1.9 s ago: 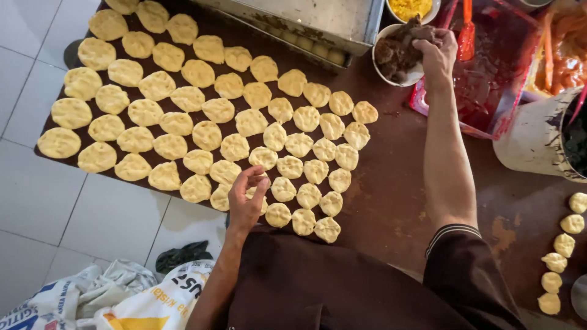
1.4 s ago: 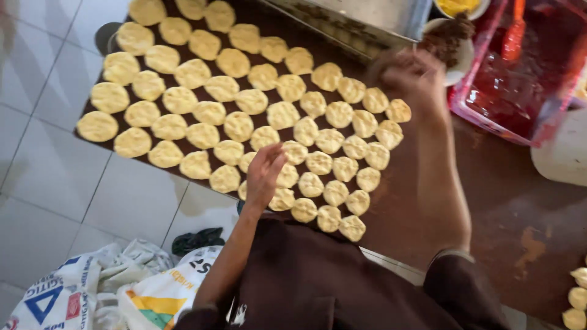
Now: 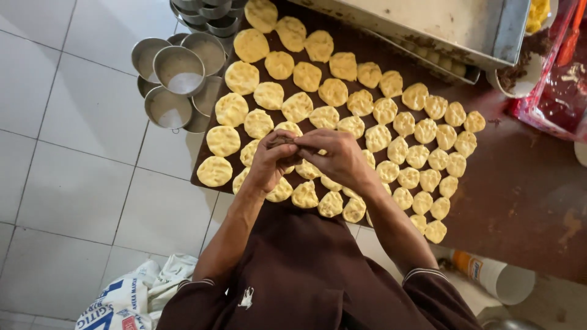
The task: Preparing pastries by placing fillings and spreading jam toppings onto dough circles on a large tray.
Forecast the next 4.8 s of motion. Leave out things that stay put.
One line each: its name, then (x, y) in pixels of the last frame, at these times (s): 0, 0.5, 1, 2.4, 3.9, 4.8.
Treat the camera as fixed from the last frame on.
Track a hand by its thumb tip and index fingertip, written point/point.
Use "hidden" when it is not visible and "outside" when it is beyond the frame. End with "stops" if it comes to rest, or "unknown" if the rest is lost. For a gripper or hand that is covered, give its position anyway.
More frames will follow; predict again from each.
lump of chocolate filling: (286, 144) (270, 147) (235, 150) (240, 141) (220, 145) (217, 150)
left hand: (291, 146)/(292, 138) (253, 134)/(272, 128) (204, 142)/(231, 130) (223, 131)/(242, 120) (206, 141)/(212, 118) (192, 145)/(213, 132)
right hand: (300, 151)/(295, 138) (286, 149)/(278, 125) (278, 86)/(276, 87) (248, 141)/(246, 136) (231, 153)/(212, 117) (251, 57)/(246, 51)

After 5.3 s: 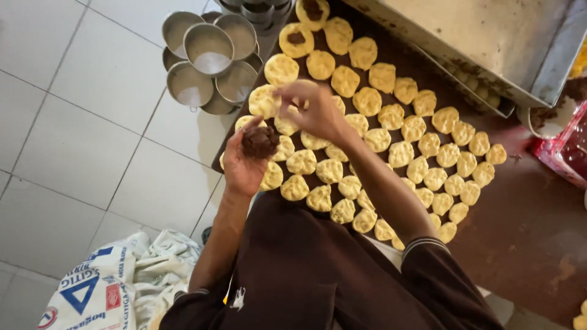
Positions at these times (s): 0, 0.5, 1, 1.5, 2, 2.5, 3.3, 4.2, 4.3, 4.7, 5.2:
lump of chocolate filling: (260, 142) (275, 146) (263, 146) (240, 139) (250, 136) (230, 138) (226, 144) (206, 143) (206, 144) (209, 141) (215, 156)
left hand: (237, 130)/(259, 117) (276, 141)/(283, 129) (248, 132)/(260, 132) (214, 129)/(240, 116) (237, 129)/(253, 115) (208, 134)/(220, 119) (220, 132)/(225, 127) (190, 134)/(196, 129) (189, 136)/(195, 131) (181, 133)/(204, 122) (209, 143)/(218, 142)
right hand: (282, 109)/(280, 104) (284, 154)/(281, 137) (284, 122)/(278, 117) (278, 85)/(273, 77) (257, 158)/(251, 127) (265, 111)/(259, 104) (232, 151)/(226, 136) (247, 121)/(236, 112) (246, 118)/(238, 102) (229, 137)/(225, 121) (222, 154)/(217, 144)

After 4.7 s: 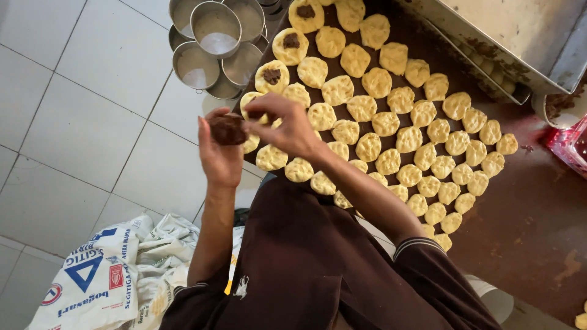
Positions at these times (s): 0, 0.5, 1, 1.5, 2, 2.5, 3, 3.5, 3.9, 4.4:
lump of chocolate filling: (227, 129) (233, 144) (208, 135) (271, 132) (312, 139) (328, 159) (338, 167) (358, 162) (382, 171) (357, 161)
left hand: (199, 120)/(222, 109) (226, 131)/(235, 131) (177, 125)/(199, 113) (247, 117)/(272, 111) (294, 118)/(320, 124) (314, 139)/(335, 142) (322, 150)/(343, 149) (342, 145)/(365, 146) (378, 160)/(385, 155) (351, 148)/(359, 145)
right hand: (248, 125)/(245, 109) (243, 142)/(237, 131) (239, 150)/(235, 135) (279, 155)/(281, 125) (330, 158)/(330, 147) (414, 131)/(411, 128) (432, 83)/(434, 78) (400, 151)/(392, 141) (393, 176)/(395, 164) (405, 131)/(403, 117)

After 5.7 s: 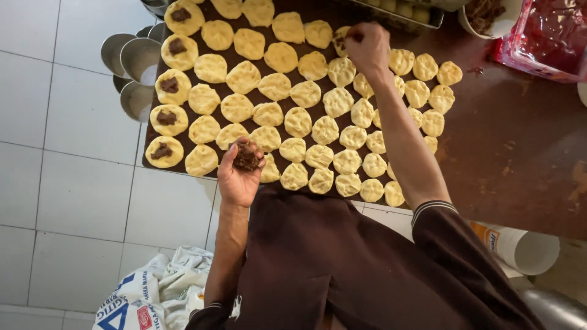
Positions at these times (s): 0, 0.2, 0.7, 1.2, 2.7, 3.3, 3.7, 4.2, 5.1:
lump of chocolate filling: (248, 155) (247, 154) (264, 142) (280, 138) (282, 145) (272, 141) (283, 153) (268, 148) (288, 153)
left hand: (233, 147)/(243, 141) (233, 145)/(244, 139) (243, 132)/(258, 116) (266, 125)/(284, 116) (277, 139)/(281, 129) (263, 138)/(268, 125) (283, 146)/(287, 137) (258, 138)/(263, 133) (290, 152)/(295, 137)
right hand: (351, 36)/(349, 28) (352, 42)/(344, 32) (270, 172)/(259, 132) (286, 149)/(282, 124) (296, 146)/(292, 139) (315, 112)/(312, 100) (291, 156)/(287, 144) (324, 130)/(319, 124) (291, 164)/(289, 144)

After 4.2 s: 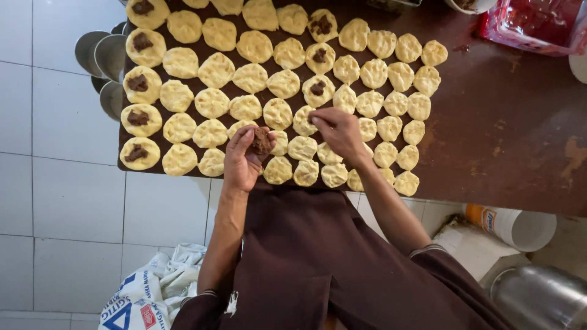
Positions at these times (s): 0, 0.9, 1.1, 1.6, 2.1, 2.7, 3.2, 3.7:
lump of chocolate filling: (261, 142) (281, 145) (283, 150) (254, 132) (284, 140) (286, 145) (271, 129) (291, 142)
left hand: (249, 133)/(254, 128) (283, 144)/(288, 130) (285, 148)/(293, 136) (240, 126)/(251, 112) (291, 148)/(291, 127) (293, 155)/(294, 134) (266, 135)/(268, 116) (281, 141)/(288, 130)
right hand: (316, 120)/(311, 114) (284, 155)/(281, 136) (292, 151)/(288, 143) (295, 151)/(294, 143) (290, 156)/(290, 140) (297, 154)/(295, 145) (305, 173)/(299, 167) (293, 160)/(302, 128)

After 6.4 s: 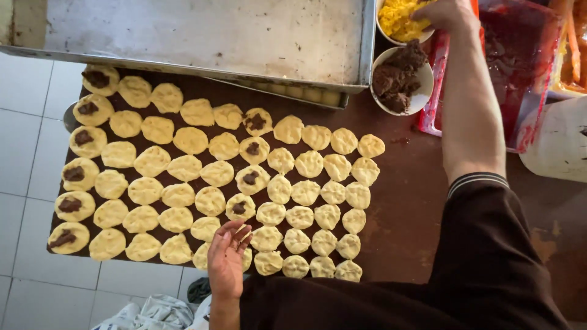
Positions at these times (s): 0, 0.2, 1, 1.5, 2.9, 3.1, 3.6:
lump of yellow filling: (417, 13) (412, 12) (394, 8) outside (188, 254) (191, 251) (191, 242)
left hand: (226, 235)/(234, 223) (226, 232)/(235, 219) (227, 231)/(235, 218) (227, 225)/(234, 212) (182, 218)/(207, 231) (171, 224)/(199, 225) (199, 239)/(211, 220)

